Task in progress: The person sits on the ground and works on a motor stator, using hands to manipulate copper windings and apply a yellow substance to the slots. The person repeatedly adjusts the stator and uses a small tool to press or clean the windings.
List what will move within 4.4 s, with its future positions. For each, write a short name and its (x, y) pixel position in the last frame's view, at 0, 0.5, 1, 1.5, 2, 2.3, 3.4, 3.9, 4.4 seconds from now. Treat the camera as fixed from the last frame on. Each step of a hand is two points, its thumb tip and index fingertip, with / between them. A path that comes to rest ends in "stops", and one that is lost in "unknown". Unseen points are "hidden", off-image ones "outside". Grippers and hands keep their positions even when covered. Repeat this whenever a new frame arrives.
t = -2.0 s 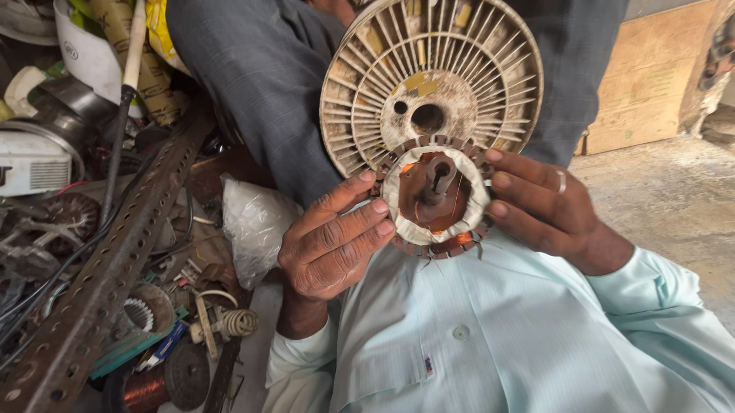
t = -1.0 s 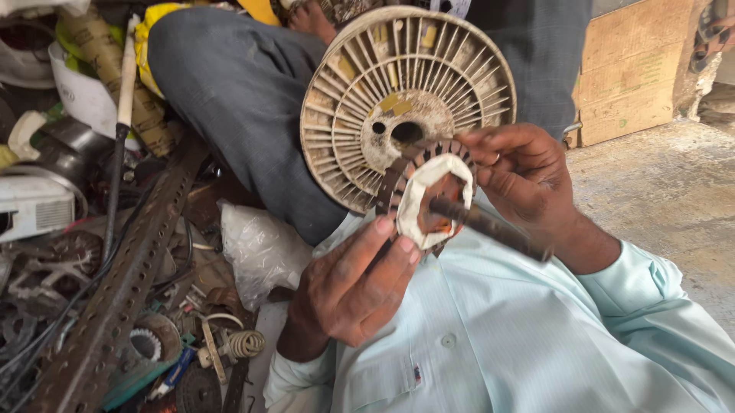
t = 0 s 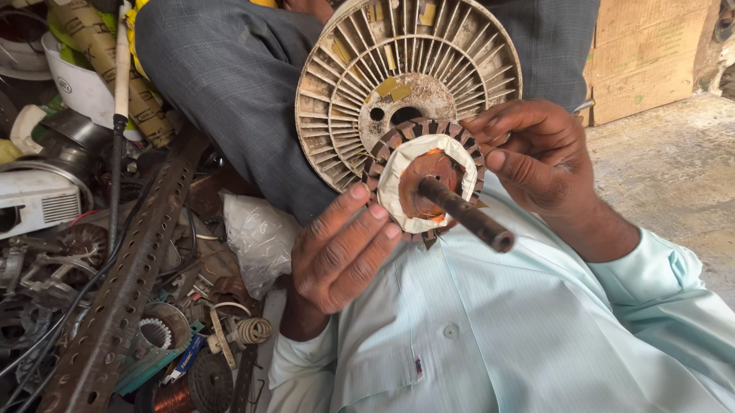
motor stator with metal shaft and white-taped copper windings: (427, 181) (450, 177) (434, 151) (423, 134) (431, 134) (436, 135) (431, 125) (434, 125) (434, 133)
left hand: (397, 230)/(395, 225) (407, 225)/(406, 219) (405, 201)/(403, 196) (407, 190)/(387, 160) (441, 131)/(431, 108) (445, 161)/(432, 144) (424, 162)/(423, 151) (435, 183)/(444, 177) (427, 166)/(426, 160)
right hand: (494, 158)/(498, 134) (502, 122)/(467, 122) (514, 71)/(421, 85) (500, 77)/(419, 72) (510, 91)/(423, 80) (511, 82)/(427, 78) (519, 52)/(428, 60) (528, 49)/(428, 60) (525, 65)/(429, 74)

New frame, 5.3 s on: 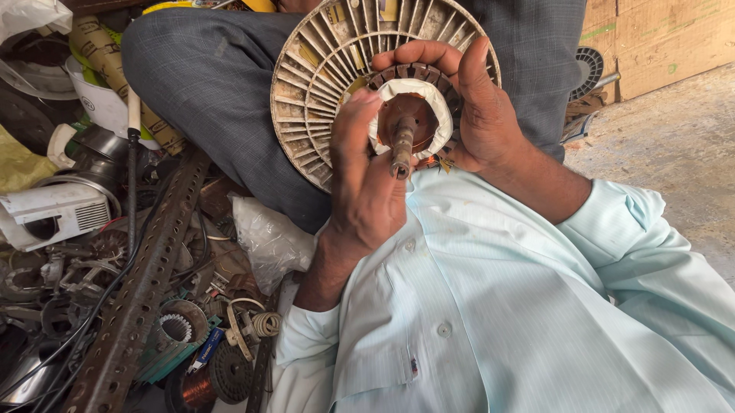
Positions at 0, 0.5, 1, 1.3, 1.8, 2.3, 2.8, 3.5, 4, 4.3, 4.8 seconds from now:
motor stator with metal shaft and white-taped copper windings: (409, 118) (411, 118) (409, 121) (412, 120) (413, 118) (410, 115) (420, 106) (412, 106) (405, 137) (409, 141) (411, 138)
left hand: (406, 159)/(405, 143) (420, 174)/(431, 150) (434, 170)/(446, 146) (436, 171)/(446, 146) (442, 168)/(446, 150) (422, 156)/(418, 139) (385, 174)/(375, 158) (420, 167)/(409, 160) (447, 208)/(356, 123) (453, 205)/(365, 116) (431, 220)/(407, 175)
right hand: (489, 44)/(402, 61) (490, 45)/(403, 59) (481, 49)/(397, 65) (482, 47)/(400, 63) (479, 46)/(400, 61) (481, 35)/(401, 52) (492, 22)/(413, 41) (489, 28)/(411, 37) (453, 51)/(389, 73) (458, 57)/(391, 80) (486, 58)/(406, 78)

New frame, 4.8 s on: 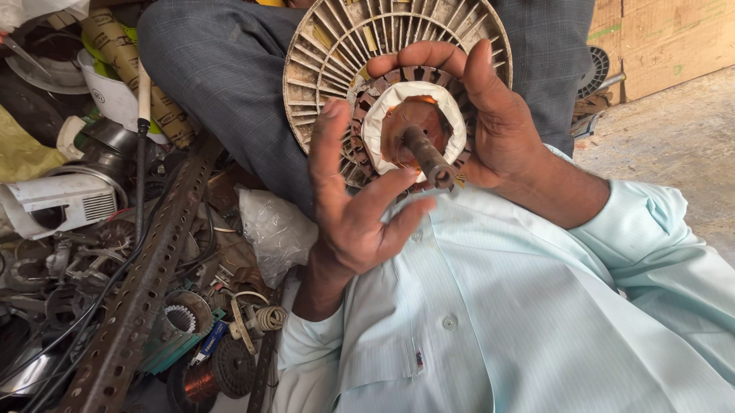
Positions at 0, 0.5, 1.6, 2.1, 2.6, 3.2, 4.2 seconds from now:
motor stator with metal shaft and white-taped copper windings: (413, 130) (407, 121) (403, 128) (405, 113) (403, 110) (405, 112) (406, 117)
left hand: (435, 213)/(409, 167) (424, 165)/(414, 159) (435, 180)/(366, 107) (438, 159)/(395, 99) (441, 154)/(408, 100) (439, 158)/(407, 107) (436, 168)/(402, 109)
right hand: (491, 45)/(408, 68) (479, 52)/(403, 63) (465, 54)/(398, 78) (452, 148)/(451, 109) (440, 155)/(441, 137) (447, 140)/(443, 125) (439, 130)/(429, 130)

